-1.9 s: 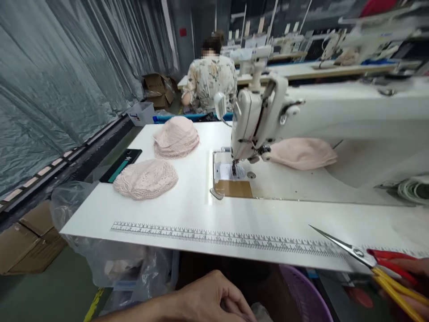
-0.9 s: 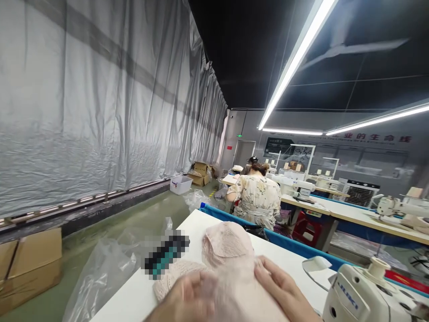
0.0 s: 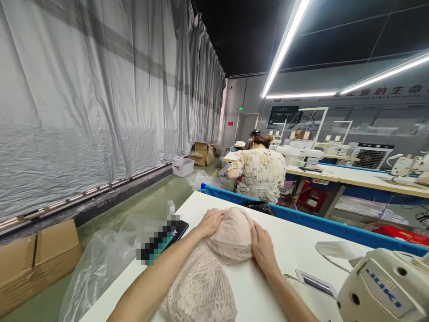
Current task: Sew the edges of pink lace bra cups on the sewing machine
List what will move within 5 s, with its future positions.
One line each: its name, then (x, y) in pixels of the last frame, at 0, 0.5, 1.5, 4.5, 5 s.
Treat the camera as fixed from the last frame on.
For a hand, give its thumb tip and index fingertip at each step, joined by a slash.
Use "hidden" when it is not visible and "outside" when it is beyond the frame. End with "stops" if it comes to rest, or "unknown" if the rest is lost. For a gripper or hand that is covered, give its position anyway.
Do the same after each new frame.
lined pink lace bra cup: (233, 230) (235, 220) stops
pink lace cup panel: (201, 288) (182, 292) (182, 308) hidden outside
left hand: (244, 216)/(242, 211) (232, 319)/(238, 299) (227, 289)/(227, 292) unknown
right hand: (262, 221)/(264, 216) (241, 316)/(235, 313) (249, 314)/(242, 311) outside outside

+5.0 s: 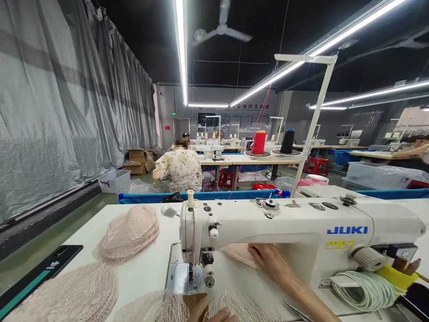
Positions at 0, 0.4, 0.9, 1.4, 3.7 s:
sheer pink mesh lining: (245, 253) (270, 266) outside outside outside
right hand: (260, 248)/(261, 242) (321, 269)/(310, 262) (340, 285)/outside outside (349, 312)/(325, 318)

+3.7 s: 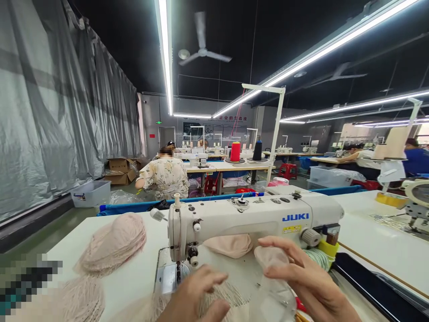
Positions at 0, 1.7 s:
right hand: (296, 271)/(281, 277) outside

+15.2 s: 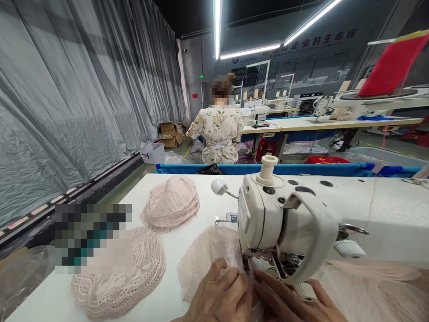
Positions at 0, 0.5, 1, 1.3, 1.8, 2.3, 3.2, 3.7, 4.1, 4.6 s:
pink lace cup panel: (213, 264) (212, 250) outside outside outside (242, 310) (242, 289) (246, 297) (245, 297) (245, 293)
left hand: (267, 294)/(259, 292) (278, 306)/(260, 268) outside (254, 320)/(247, 321) (242, 282)/(250, 280) (254, 281)/(259, 278) (245, 296)/(259, 310) (264, 317)/outside (260, 315)/outside outside

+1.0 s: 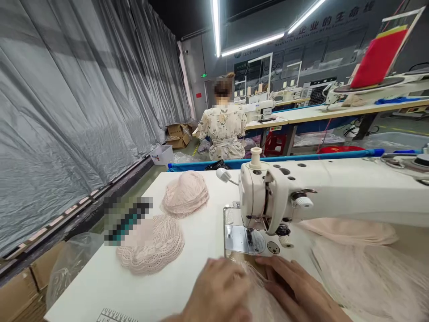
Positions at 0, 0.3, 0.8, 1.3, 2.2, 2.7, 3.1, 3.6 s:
pink lace cup panel: (255, 293) (255, 292) (244, 285) (250, 269) (249, 254) (253, 260) stops
left hand: (266, 311)/(268, 285) (260, 277)/(254, 278) (250, 253)/(257, 252) (259, 250)/(263, 249) (252, 259)/(263, 269) (267, 272)/(269, 279) (263, 269)/(261, 287) (271, 279)/(272, 286)
right hand: (282, 273)/(272, 261) (287, 264)/(277, 268) (275, 302)/(268, 277) (275, 275)/(270, 254) (294, 273)/(281, 276) (289, 289)/(284, 292) (292, 287)/(279, 289) (289, 291)/(282, 298)

